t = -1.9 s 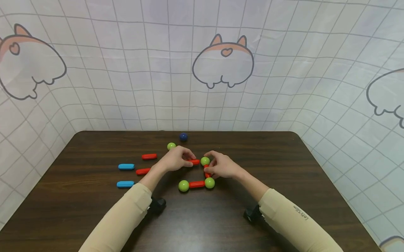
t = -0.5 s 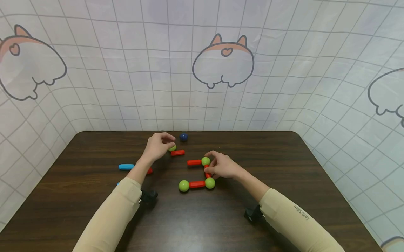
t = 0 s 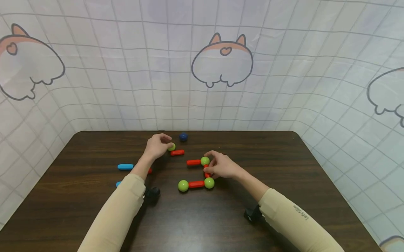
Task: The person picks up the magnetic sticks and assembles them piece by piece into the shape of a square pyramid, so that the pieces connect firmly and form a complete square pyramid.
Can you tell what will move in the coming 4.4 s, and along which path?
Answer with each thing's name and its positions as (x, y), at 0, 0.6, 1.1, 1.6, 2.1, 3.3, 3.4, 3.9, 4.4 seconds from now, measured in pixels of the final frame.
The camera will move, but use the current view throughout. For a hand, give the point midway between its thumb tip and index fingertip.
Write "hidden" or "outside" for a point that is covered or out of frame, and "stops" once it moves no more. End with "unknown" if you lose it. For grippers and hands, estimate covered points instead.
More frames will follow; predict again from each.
green magnetic ball: (172, 147) (172, 146) (171, 146) (173, 150) (178, 159) (182, 164) stops
left hand: (173, 141) (174, 142) (174, 142) (176, 147) (181, 155) (183, 160) (182, 160) (172, 157) (165, 157)

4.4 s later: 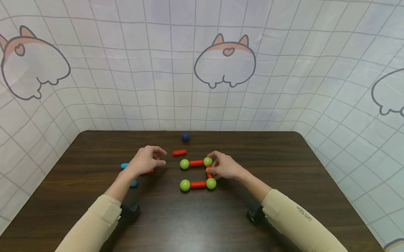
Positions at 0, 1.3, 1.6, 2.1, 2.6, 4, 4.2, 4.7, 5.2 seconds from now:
green magnetic ball: (184, 164) (190, 162) (198, 161) (203, 163) stops
red magnetic stick: (151, 172) (148, 170) (149, 170) (151, 171) (158, 167) (194, 157) (195, 158) (196, 161) (196, 164)
left hand: (167, 157) (153, 170) (153, 170) (154, 170) (162, 167) (196, 157) (197, 159) (198, 161) (198, 164)
right hand: (206, 162) (210, 167) (213, 174) (209, 164) (204, 164) stops

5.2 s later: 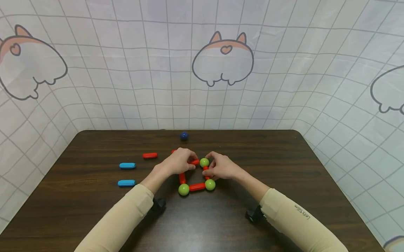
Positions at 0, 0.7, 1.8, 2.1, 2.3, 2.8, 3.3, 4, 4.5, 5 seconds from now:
red magnetic stick: (150, 155) (150, 155) (150, 155) (152, 156) (152, 155) (151, 154) (156, 151) (167, 152) (177, 154) (182, 155)
left hand: (197, 163) (194, 161) (156, 149) (153, 152) (153, 153) (154, 153) (159, 152) (171, 153) (180, 154) (185, 154)

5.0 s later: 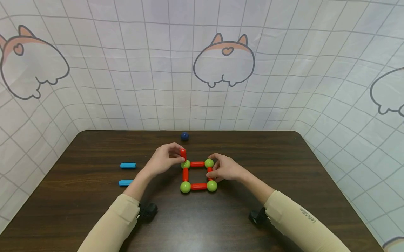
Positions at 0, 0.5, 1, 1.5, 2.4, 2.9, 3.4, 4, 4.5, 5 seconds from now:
green magnetic ball: (209, 164) (209, 164) (209, 164) (209, 164) (210, 165) (214, 168) (218, 172) (217, 179) (217, 179) (216, 183)
red magnetic stick: (198, 165) (198, 165) (198, 165) (198, 165) (198, 165) (203, 165) (208, 166) (209, 169) (211, 171) (211, 174)
red magnetic stick: (183, 155) (184, 156) (185, 155) (185, 155) (186, 156) (192, 154) (200, 152) (206, 153) (205, 152) (208, 155)
left hand: (186, 154) (187, 155) (187, 154) (187, 154) (185, 155) (171, 157) (156, 157) (141, 163) (138, 165) (143, 161)
right hand: (207, 165) (206, 165) (206, 165) (206, 165) (208, 163) (213, 166) (217, 171) (214, 168) (206, 158) (207, 159)

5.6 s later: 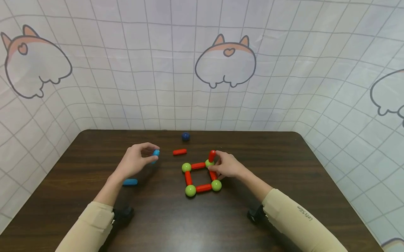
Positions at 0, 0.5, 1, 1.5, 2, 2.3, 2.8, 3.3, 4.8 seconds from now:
green magnetic ball: (217, 185) (216, 187) (214, 187) (215, 187) (214, 187) (214, 187) (214, 188) (210, 189) (202, 188)
red magnetic stick: (212, 156) (213, 157) (214, 158) (213, 158) (214, 157) (214, 157) (215, 158) (218, 160) (221, 164)
light blue magnetic stick: (155, 155) (169, 154) (181, 155) (187, 155) (188, 156) (188, 157) (189, 157) (194, 153) (203, 149)
left hand: (160, 153) (172, 151) (183, 151) (189, 153) (190, 154) (190, 154) (184, 155) (167, 160) (146, 163)
right hand: (208, 162) (208, 163) (209, 163) (209, 163) (209, 163) (208, 163) (209, 164) (212, 164) (217, 170)

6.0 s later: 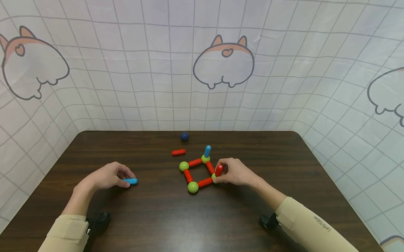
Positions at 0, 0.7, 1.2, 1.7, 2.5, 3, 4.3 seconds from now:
light blue magnetic stick: (130, 181) (141, 170) (149, 165) (159, 162) (172, 156) (180, 153) (185, 155)
left hand: (135, 181) (146, 168) (153, 165) (162, 162) (175, 155) (183, 153) (186, 153)
right hand: (215, 175) (218, 166) (210, 160) stops

